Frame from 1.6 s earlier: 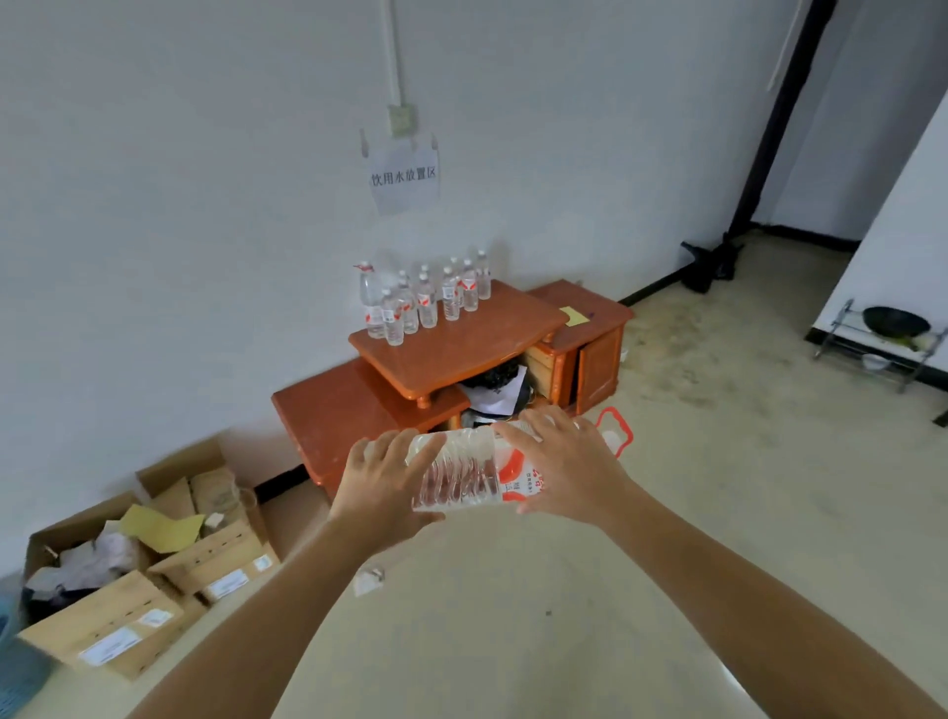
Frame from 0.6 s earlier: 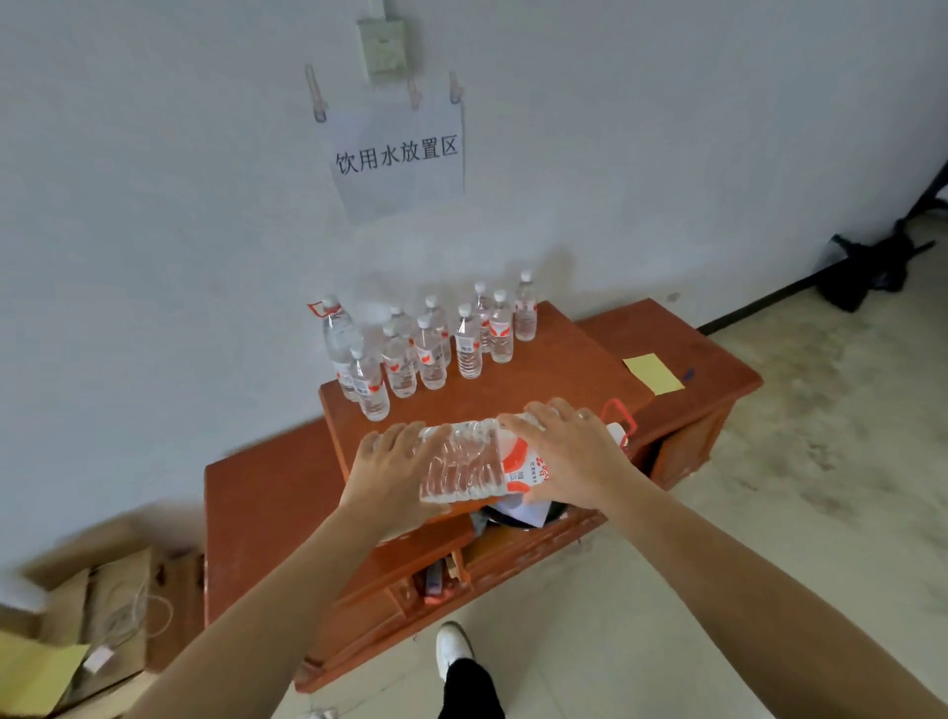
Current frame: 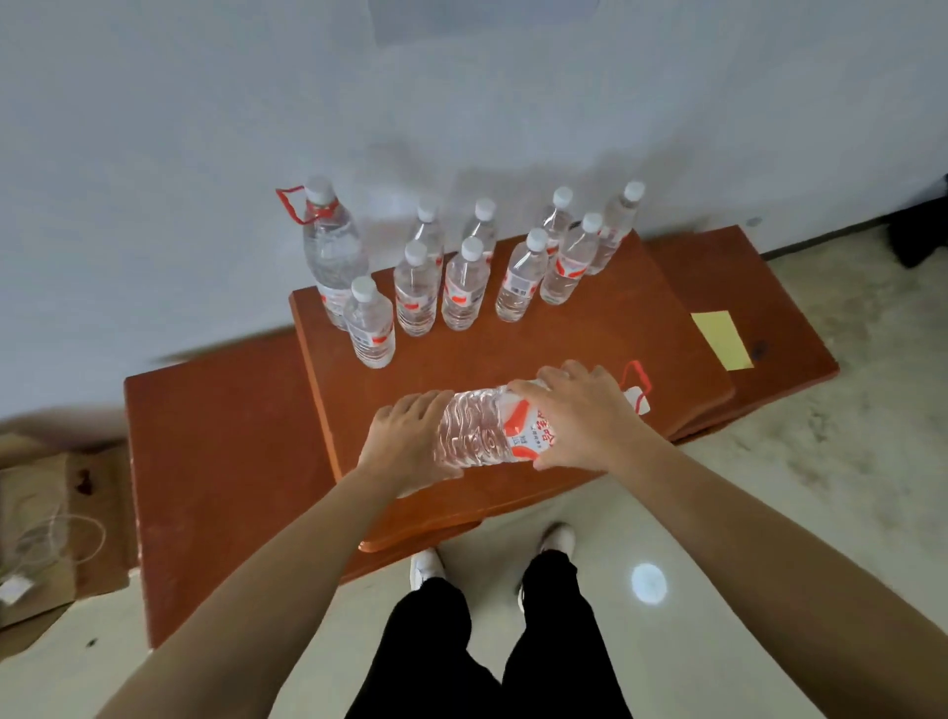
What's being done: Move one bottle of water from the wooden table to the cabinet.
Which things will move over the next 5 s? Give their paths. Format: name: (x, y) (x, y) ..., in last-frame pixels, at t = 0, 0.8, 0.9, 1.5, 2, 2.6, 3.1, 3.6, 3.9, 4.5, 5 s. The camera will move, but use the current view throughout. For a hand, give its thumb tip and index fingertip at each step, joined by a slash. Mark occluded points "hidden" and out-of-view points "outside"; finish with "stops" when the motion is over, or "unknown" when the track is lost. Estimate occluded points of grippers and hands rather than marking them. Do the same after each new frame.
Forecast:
large clear water bottle with white cap and red handle: (511, 424) (511, 348) (521, 348) (512, 352) (446, 348) (527, 355) (527, 355) hidden hidden hidden hidden
left hand: (468, 470)/(451, 386) (486, 413)/(452, 364) (490, 409)/(456, 363) (484, 420)/(447, 371) (454, 406)/(417, 364) (296, 283)/(239, 241) unknown
right hand: (530, 465)/(513, 380) (515, 284)/(539, 234) (530, 283)/(580, 236) (538, 307)/(584, 255) (434, 303)/(434, 289) (449, 245)/(438, 206) unknown

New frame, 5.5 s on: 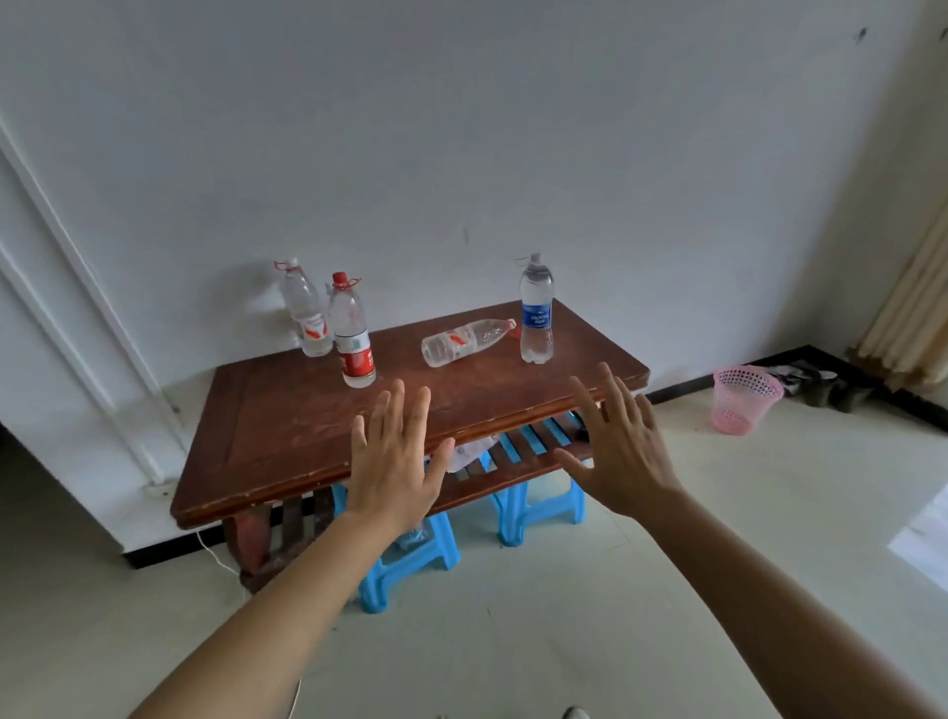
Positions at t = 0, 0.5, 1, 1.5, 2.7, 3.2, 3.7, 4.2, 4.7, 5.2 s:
large clear water bottle with white cap and red handle: (465, 341) (465, 341) (465, 341) (467, 337) (454, 417) (34, 693) hidden hidden hidden hidden
left hand: (447, 435)/(420, 390) (464, 318)/(438, 297) (459, 332)/(446, 310) (463, 344)/(447, 324) (473, 448)/(434, 416) outside unknown
right hand: (549, 443)/(574, 379) (510, 328)/(514, 288) (479, 330)/(479, 301) (479, 343)/(472, 319) (484, 416)/(447, 394) (162, 623)/(12, 631) unknown

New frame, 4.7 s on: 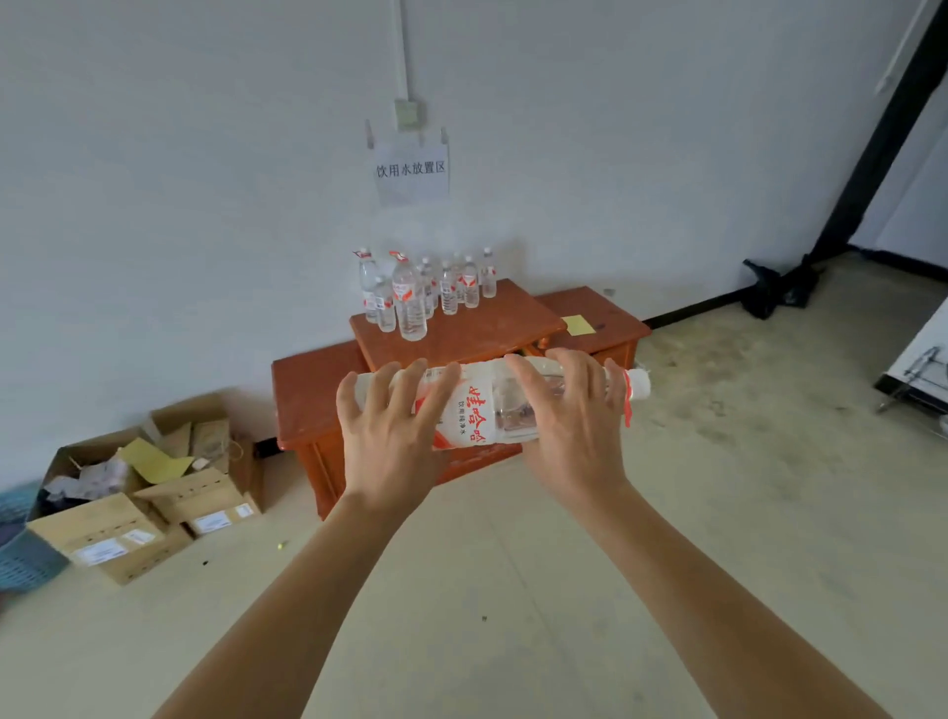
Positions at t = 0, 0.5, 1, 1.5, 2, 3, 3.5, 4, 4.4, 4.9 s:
large clear water bottle with white cap and red handle: (492, 402) (505, 255) (475, 227) (470, 249) (478, 265) (458, 268) (466, 228) hidden hidden hidden
left hand: (445, 442)/(442, 368) (474, 285)/(476, 242) (458, 261)/(453, 228) (462, 273)/(453, 252) (478, 289)/(461, 278) (453, 295)/(443, 288) (395, 192)/(381, 185) (247, 203)/(190, 178) (110, 543)/outside unknown
right hand: (535, 428)/(521, 355) (529, 292)/(522, 238) (500, 257)/(482, 219) (487, 268)/(479, 240) (487, 267)/(474, 257) (456, 257)/(454, 258) (425, 183)/(419, 172) (267, 181)/(235, 152) (74, 407)/outside unknown

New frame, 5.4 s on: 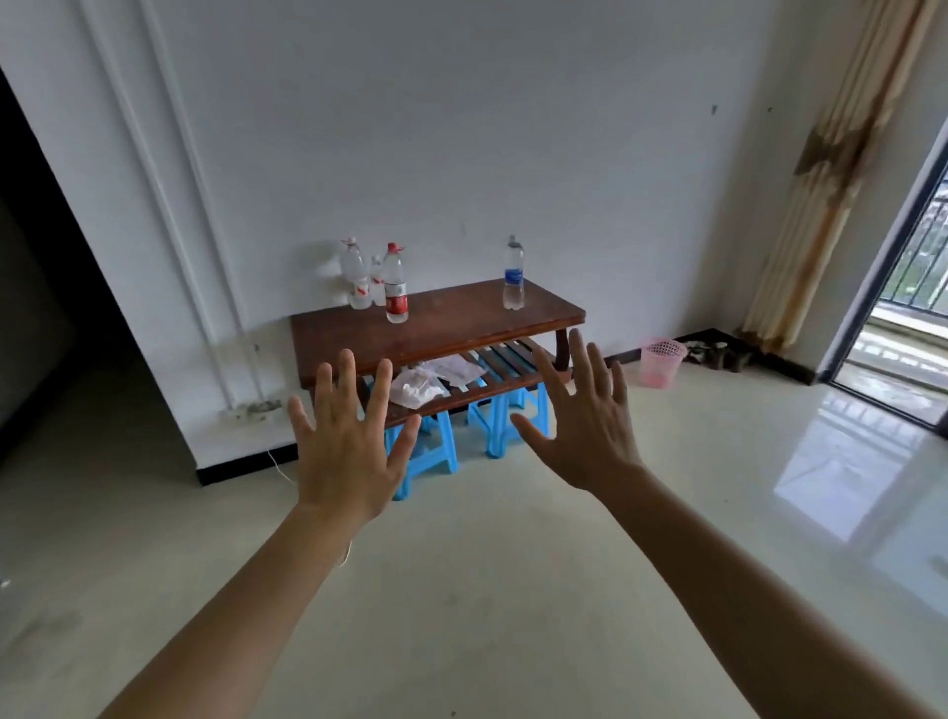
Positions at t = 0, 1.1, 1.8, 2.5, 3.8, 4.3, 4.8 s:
large water bottle with red cap and red-white label: (394, 285) (394, 285) (394, 277) (437, 301) (381, 246) (335, 300) (366, 412)
left hand: (411, 411)/(380, 363) (430, 258)/(411, 248) (381, 282)/(362, 267) (430, 300)/(420, 282) (371, 256)/(362, 231) (353, 311)/(328, 287) (435, 417)/(403, 390)
right hand: (517, 409)/(540, 342) (461, 264)/(464, 236) (406, 277)/(384, 265) (447, 294)/(443, 287) (406, 251)/(385, 228) (364, 292)/(338, 276) (359, 376)/(358, 372)

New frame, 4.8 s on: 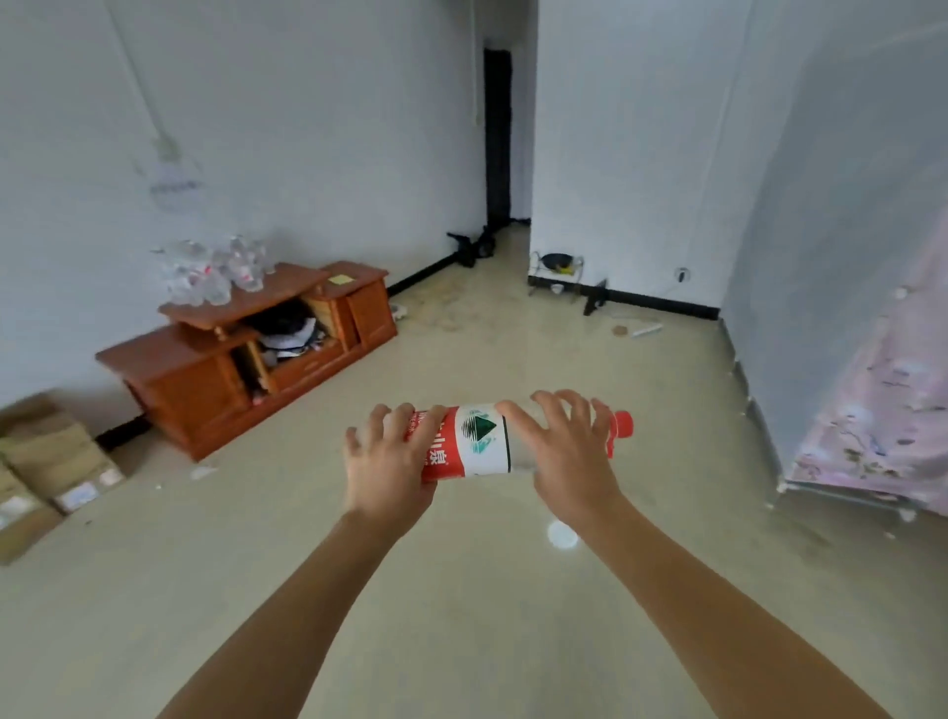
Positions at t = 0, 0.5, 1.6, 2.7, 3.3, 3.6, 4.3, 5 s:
large water bottle with red cap and red-white label: (492, 440) (273, 369) (221, 252) (235, 243) (239, 267) (240, 260) (253, 236) (258, 236)
left hand: (430, 490)/(437, 416) (236, 426)/(224, 366) (215, 278)/(201, 255) (229, 260)/(220, 252) (238, 282)/(230, 277) (241, 281)/(230, 278) (236, 250)/(218, 253) (231, 243)/(221, 247)
right hand: (569, 480)/(509, 414) (334, 388)/(286, 351) (235, 267)/(229, 248) (244, 253)/(236, 244) (240, 263)/(235, 259) (230, 242)/(246, 246) (250, 229)/(258, 230) (257, 231)/(263, 233)

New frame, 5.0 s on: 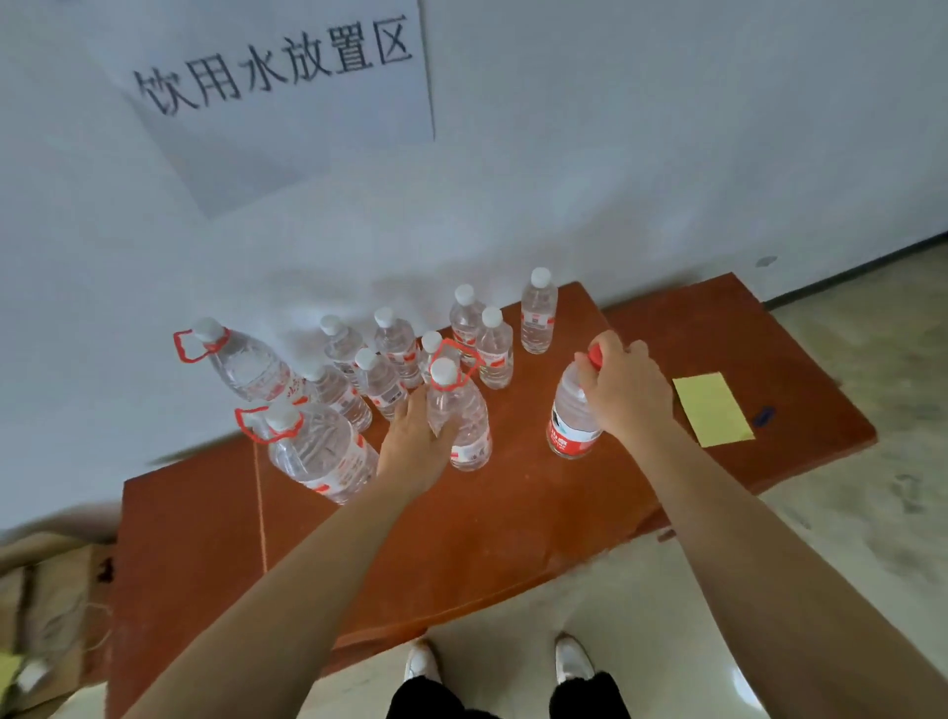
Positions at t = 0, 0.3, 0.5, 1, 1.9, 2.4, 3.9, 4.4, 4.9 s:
large water bottle with red cap and red-white label: (578, 405) (613, 418) (653, 423) hidden hidden hidden hidden hidden hidden
left hand: (461, 409)/(429, 379) (449, 417)/(413, 393) (306, 513)/(233, 468) unknown
right hand: (579, 350)/(601, 345) (575, 343)/(592, 303) (444, 375)/(443, 313) unknown

